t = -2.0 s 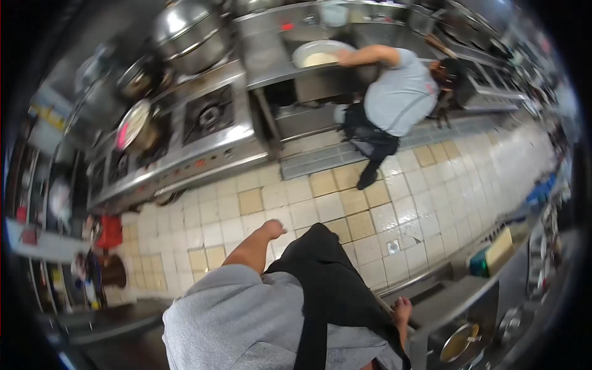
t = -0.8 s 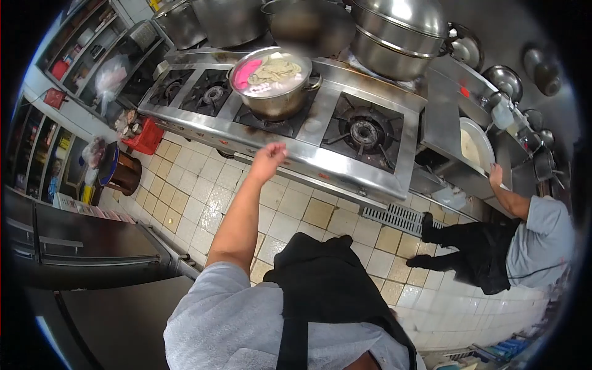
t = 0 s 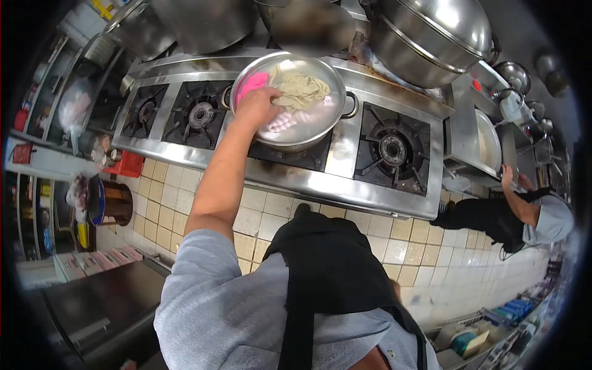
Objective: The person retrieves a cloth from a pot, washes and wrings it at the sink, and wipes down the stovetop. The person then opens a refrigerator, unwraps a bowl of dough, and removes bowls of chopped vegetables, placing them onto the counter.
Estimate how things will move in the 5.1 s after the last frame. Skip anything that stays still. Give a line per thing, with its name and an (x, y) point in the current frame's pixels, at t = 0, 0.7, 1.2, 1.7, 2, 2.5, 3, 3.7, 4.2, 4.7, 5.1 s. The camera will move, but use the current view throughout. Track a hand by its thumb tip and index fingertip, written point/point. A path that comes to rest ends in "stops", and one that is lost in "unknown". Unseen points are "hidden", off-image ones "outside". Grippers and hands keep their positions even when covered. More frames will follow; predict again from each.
light blue cloth: hidden hidden hidden hidden (323, 90) (331, 92) (303, 53) (285, 89) (295, 83) (300, 85) (367, 147)
beige cloth: (302, 90) (296, 84) (300, 83) (270, 81) (292, 92) (292, 92) (292, 92) (292, 92) (292, 92) hidden hidden
pink and white checkered cloth: (282, 121) (299, 115) (304, 110) (310, 114) (321, 109) (300, 123) (300, 123) (300, 123) (300, 123) hidden hidden
left hand: (281, 109)/(277, 94) (290, 111)/(292, 99) (284, 93)/(282, 88) (315, 111)/(323, 97) (303, 120)/(311, 110) (319, 87)/(321, 83) (282, 5)/(283, 5) (289, 74)/(285, 62) (285, 67)/(284, 55) (300, 64)/(286, 52) (384, 137)/(381, 119)
right hand: (378, 282)/(378, 282) (375, 276)/(377, 276) (372, 284)/(373, 284) (371, 281)/(372, 281) (365, 287)/(364, 286) (369, 283)/(369, 283) (366, 282)/(366, 282) (360, 282)/(360, 282) (352, 298)/(352, 300) (340, 335)/(340, 335) (326, 349)/(325, 348)

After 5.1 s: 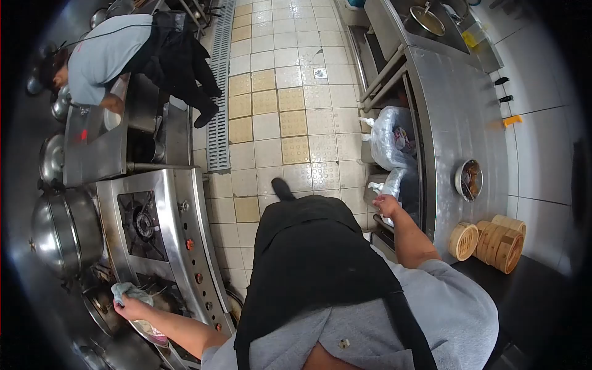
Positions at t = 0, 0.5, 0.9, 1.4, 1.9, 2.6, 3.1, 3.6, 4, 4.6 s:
light blue cloth: (131, 295) (238, 111) (386, 6) (422, 6) (422, 16) (426, 16) (428, 4) stops
left hand: (120, 294)/(115, 298) (228, 117)/(222, 111) (379, 6)/outside (417, 1)/outside (425, 11)/(426, 11) (452, 19)/(455, 17) (453, 23)/(455, 21) (452, 22)/(453, 24) (457, 19)/(455, 20) (440, 27)/(444, 31)
right hand: (372, 202)/(374, 200) (376, 159)/(378, 161) (403, 66)/(405, 61) (435, 16)/(433, 16) (439, 25)/(438, 28) (435, 21)/(432, 23) (444, 11)/(440, 11) stops

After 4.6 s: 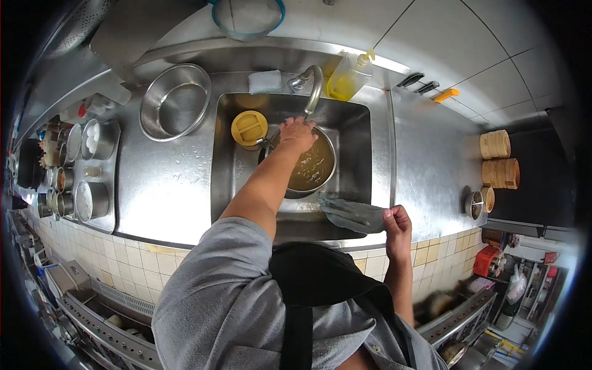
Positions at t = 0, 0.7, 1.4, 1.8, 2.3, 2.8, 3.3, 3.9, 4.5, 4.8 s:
light blue cloth: (353, 215) (321, 151) (300, 127) (287, 108) (294, 123) (294, 127) (295, 111) (290, 118) (308, 115) (299, 121)
steel pot of yellowish broth: (304, 161) (279, 187) stops
left hand: (316, 138)/(314, 124) (247, 192)/(243, 177) (292, 123)/(292, 117) (277, 103)/(290, 105) (298, 97)/(297, 100) (297, 118)/(293, 119) (293, 101)/(304, 110) (285, 95)/(285, 97) (300, 105)/(304, 99) (304, 147)/(300, 128)
right hand: (387, 209)/(387, 217) (321, 122)/(325, 128) (302, 123)/(308, 120) (286, 111)/(290, 114) (292, 122)/(293, 123) (294, 129)/(296, 126) (296, 108)/(298, 111) (303, 119)/(303, 118) (295, 116)/(302, 110) (297, 109)/(296, 114)

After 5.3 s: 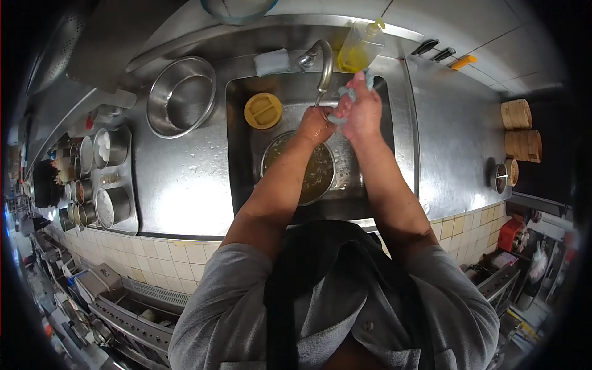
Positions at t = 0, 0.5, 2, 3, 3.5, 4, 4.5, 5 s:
light blue cloth: (348, 97) (404, 96) (321, 114) (318, 102) (312, 97) (321, 95) (320, 106) (326, 109)
left hand: (335, 125)/(332, 115) (323, 108)/(312, 98) (335, 95)/(331, 84) (314, 86)/(318, 88) (312, 76)/(312, 78) (318, 84)/(319, 80) (322, 78)/(317, 77) (320, 85)/(324, 86)
right hand: (362, 73)/(351, 87) (520, 71)/(491, 59) (310, 120)/(311, 101) (324, 120)/(336, 87) (314, 114)/(332, 85) (324, 110)/(332, 87) (313, 121)/(320, 99) (316, 126)/(328, 104)

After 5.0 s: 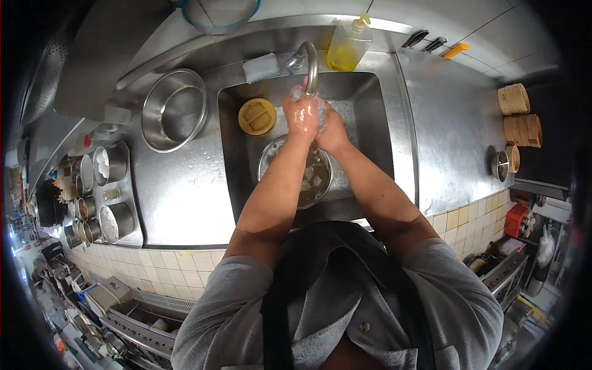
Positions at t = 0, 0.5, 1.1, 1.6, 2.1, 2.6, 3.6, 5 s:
light blue cloth: (317, 111) (306, 110) (292, 112) (309, 111) (306, 114) (316, 106) (354, 81) (318, 104)
left hand: (309, 87)/(312, 88) (308, 83)/(307, 79) (286, 112)/(268, 109) (309, 116)/(302, 104) (301, 113)/(298, 105) (299, 120)/(296, 104) (323, 107)/(313, 101) (329, 96)/(322, 83)
right hand: (309, 128)/(319, 105) (298, 128)/(303, 111) (295, 109)/(302, 104) (305, 100)/(309, 99) (317, 101)/(318, 90) (344, 78)/(343, 73) (381, 75)/(388, 62) (306, 124)/(309, 108)

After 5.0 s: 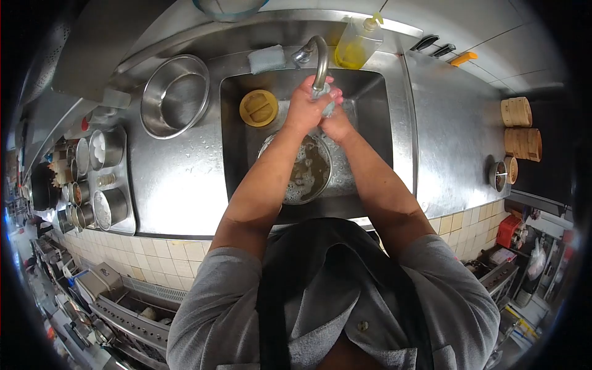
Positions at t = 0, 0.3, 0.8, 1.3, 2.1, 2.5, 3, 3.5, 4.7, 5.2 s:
light blue cloth: (324, 100) (324, 105) (330, 84) (332, 92) (308, 111) (313, 107) (306, 90) (292, 74) (319, 109) (317, 98)
left hand: (335, 92)/(329, 79) (334, 85)/(331, 88) (323, 102)/(308, 81) (318, 125)/(315, 112) (317, 122)/(310, 109) (328, 115)/(316, 100) (323, 112)/(318, 102) (318, 72)/(312, 80) (300, 69)/(300, 72) (335, 95)/(325, 89)
right hand: (310, 119)/(314, 103) (307, 122)/(307, 111) (310, 104)/(313, 88) (317, 86)/(319, 87) (293, 80)/(300, 81) (301, 71)/(306, 73) (288, 90)/(300, 86) (304, 119)/(307, 100) (333, 139)/(343, 126) (324, 110)/(334, 78)

